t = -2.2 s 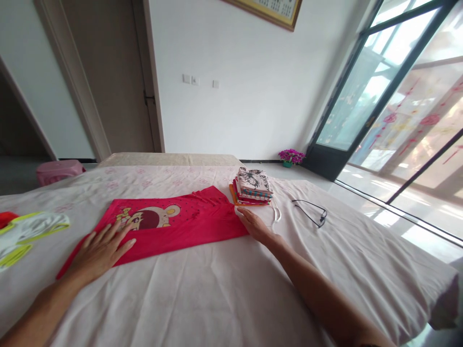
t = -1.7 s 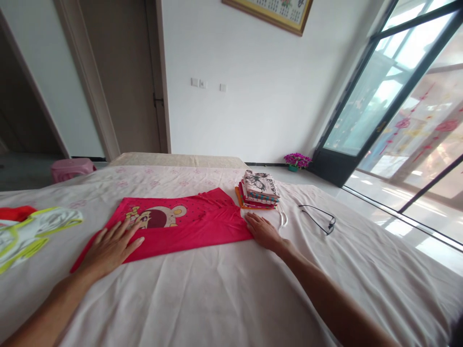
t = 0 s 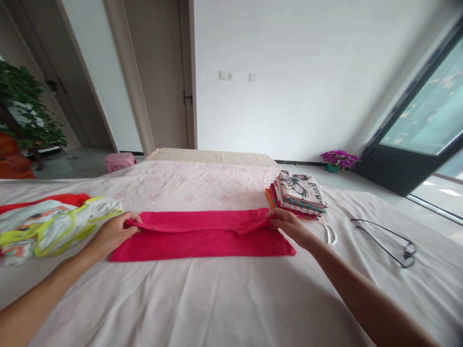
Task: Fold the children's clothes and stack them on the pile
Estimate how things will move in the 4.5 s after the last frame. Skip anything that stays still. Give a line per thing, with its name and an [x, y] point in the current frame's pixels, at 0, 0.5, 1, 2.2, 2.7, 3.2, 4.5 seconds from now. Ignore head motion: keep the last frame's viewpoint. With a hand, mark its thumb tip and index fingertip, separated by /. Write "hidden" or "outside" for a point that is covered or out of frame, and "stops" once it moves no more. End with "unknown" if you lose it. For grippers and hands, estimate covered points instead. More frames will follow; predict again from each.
left hand: [136, 227]/[139, 223] [127, 238]/[132, 232] [122, 243]/[130, 237] [173, 240]/[172, 221] [163, 238]/[158, 220] [160, 236]/[154, 219] [211, 239]/[213, 223]
right hand: [270, 220]/[268, 218] [283, 234]/[279, 234] [285, 249]/[275, 247] [238, 237]/[234, 218] [248, 242]/[243, 223] [258, 233]/[261, 218] [238, 258]/[229, 237]

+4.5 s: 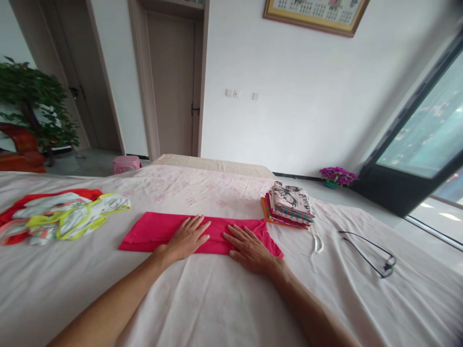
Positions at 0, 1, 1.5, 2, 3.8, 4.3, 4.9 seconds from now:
red children's shirt with cartoon print: [206, 234] [206, 234] [206, 234] [205, 235] [228, 236] [225, 236] [203, 235]
left hand: [208, 237]/[211, 223] [151, 224]/[149, 213] [145, 225]/[131, 229] [154, 220]/[150, 221] [222, 241]/[223, 225] unknown
right hand: [230, 253]/[224, 235] [234, 239]/[233, 223] [234, 238]/[234, 223] [235, 237]/[234, 222] [235, 237]/[234, 222] [236, 236]/[234, 223] [230, 245]/[225, 229]

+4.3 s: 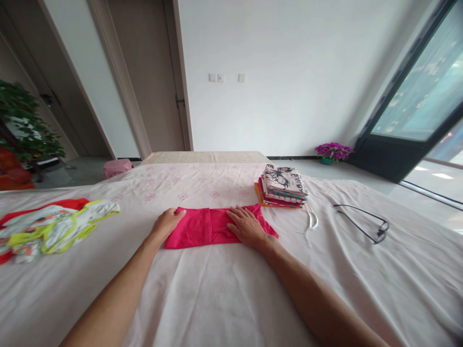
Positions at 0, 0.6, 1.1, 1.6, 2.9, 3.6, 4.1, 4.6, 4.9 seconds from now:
red children's shirt with cartoon print: [218, 227] [194, 229] [195, 229] [197, 229] [193, 229] [202, 226] [209, 225] [215, 225] [218, 225]
right hand: [229, 224]/[227, 213] [222, 234]/[217, 219] [220, 238]/[215, 222] [220, 237]/[215, 222] [227, 228]/[221, 222] [212, 207]/[200, 215] [209, 218]/[207, 217] unknown

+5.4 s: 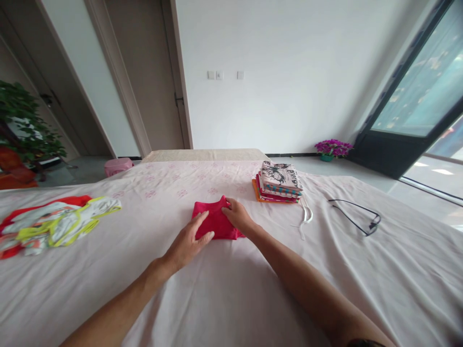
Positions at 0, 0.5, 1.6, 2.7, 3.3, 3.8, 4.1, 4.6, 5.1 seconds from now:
red children's shirt with cartoon print: [216, 220] [192, 220] [196, 223] [201, 223] [195, 222] [192, 222] [191, 219] [214, 216] [222, 220]
left hand: [208, 231]/[208, 212] [165, 215]/[166, 213] [183, 222]/[183, 212] [193, 213]/[194, 208] [185, 221]/[183, 209] [163, 218]/[162, 216] [168, 204]/[169, 204] [218, 199]/[216, 193] [216, 204]/[220, 197]
right hand: [223, 210]/[219, 203] [188, 206]/[185, 199] [215, 218]/[213, 208] [215, 218]/[213, 208] [205, 232]/[200, 211] [196, 240]/[191, 222] [197, 242]/[191, 224] [211, 233]/[206, 230] [226, 212]/[223, 210]

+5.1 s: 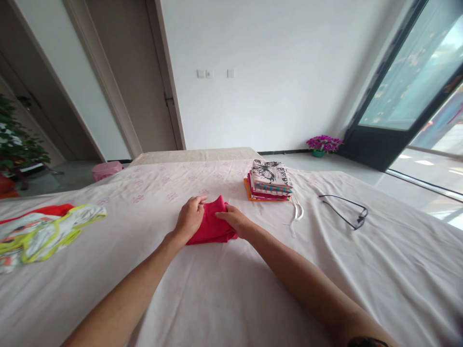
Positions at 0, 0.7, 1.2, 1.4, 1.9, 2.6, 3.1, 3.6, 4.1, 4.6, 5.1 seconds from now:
red children's shirt with cartoon print: [212, 223] [215, 222] [212, 224] [208, 223] [201, 222] [200, 222] [194, 218] [194, 219] [195, 218] [200, 220] [201, 220]
left hand: [205, 206]/[209, 198] [215, 222]/[213, 209] [198, 211]/[189, 201] [193, 211]/[186, 201] [199, 227]/[199, 212] [199, 218]/[202, 217] [175, 206]/[181, 211] [177, 207]/[181, 213] [176, 208]/[182, 213] [203, 229]/[208, 219] [197, 224]/[204, 220]
right hand: [215, 214]/[213, 213] [221, 218]/[220, 202] [224, 218]/[224, 204] [223, 219]/[221, 205] [213, 239]/[205, 218] [214, 217]/[210, 215] [216, 239]/[207, 238] [207, 234]/[208, 238] [201, 222]/[204, 226] [217, 215]/[216, 217] [218, 219]/[219, 209]

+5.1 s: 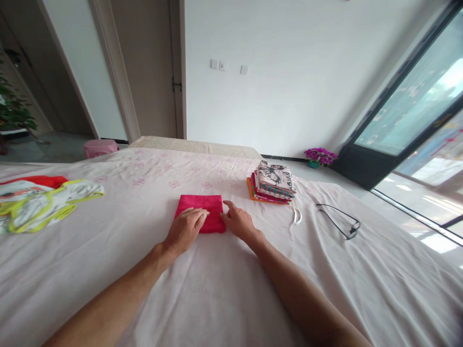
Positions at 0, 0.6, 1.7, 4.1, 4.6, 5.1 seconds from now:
red children's shirt with cartoon print: [203, 212] [201, 215] [201, 215] [277, 170] stops
left hand: [205, 215]/[210, 212] [200, 210]/[201, 202] [162, 212]/[164, 202] unknown
right hand: [223, 213]/[224, 203] [217, 212]/[213, 202] [225, 208]/[228, 197] [288, 167]/[286, 167] [293, 167]/[291, 169] [265, 168]/[264, 161]

